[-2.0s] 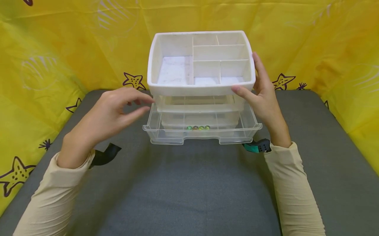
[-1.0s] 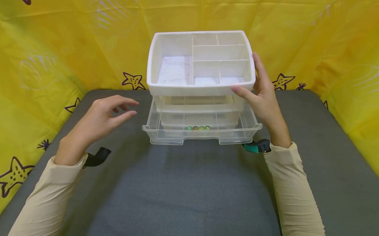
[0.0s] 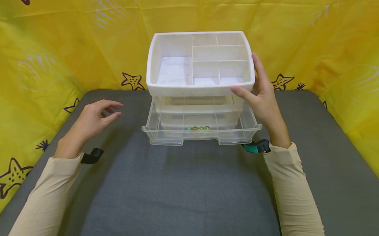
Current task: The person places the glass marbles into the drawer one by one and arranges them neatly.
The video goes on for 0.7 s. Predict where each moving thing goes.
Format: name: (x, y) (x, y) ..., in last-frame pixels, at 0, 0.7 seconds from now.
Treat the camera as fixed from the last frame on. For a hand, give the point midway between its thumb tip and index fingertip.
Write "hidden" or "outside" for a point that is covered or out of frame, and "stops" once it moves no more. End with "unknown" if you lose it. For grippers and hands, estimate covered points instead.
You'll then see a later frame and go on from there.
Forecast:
left hand: (117, 111) (109, 114)

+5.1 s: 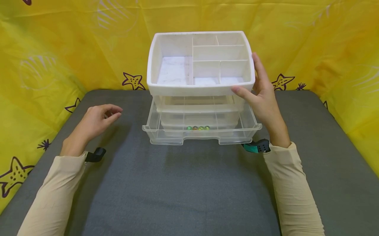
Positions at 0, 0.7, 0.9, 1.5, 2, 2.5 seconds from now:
brownish glass marble: (121, 112) (126, 108) (127, 107) (130, 103) (136, 103) (144, 103)
left hand: (117, 114) (122, 110) (124, 109) (126, 105) (132, 105) (141, 105)

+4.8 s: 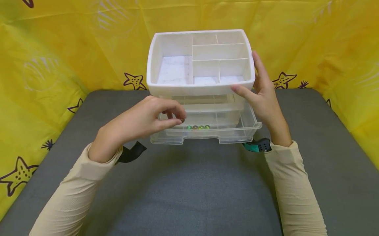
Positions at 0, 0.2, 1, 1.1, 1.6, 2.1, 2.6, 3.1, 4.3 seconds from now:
left hand: (179, 122) (179, 125) (180, 116) (179, 115) (183, 118) (191, 134) (198, 153) (210, 163) (210, 142)

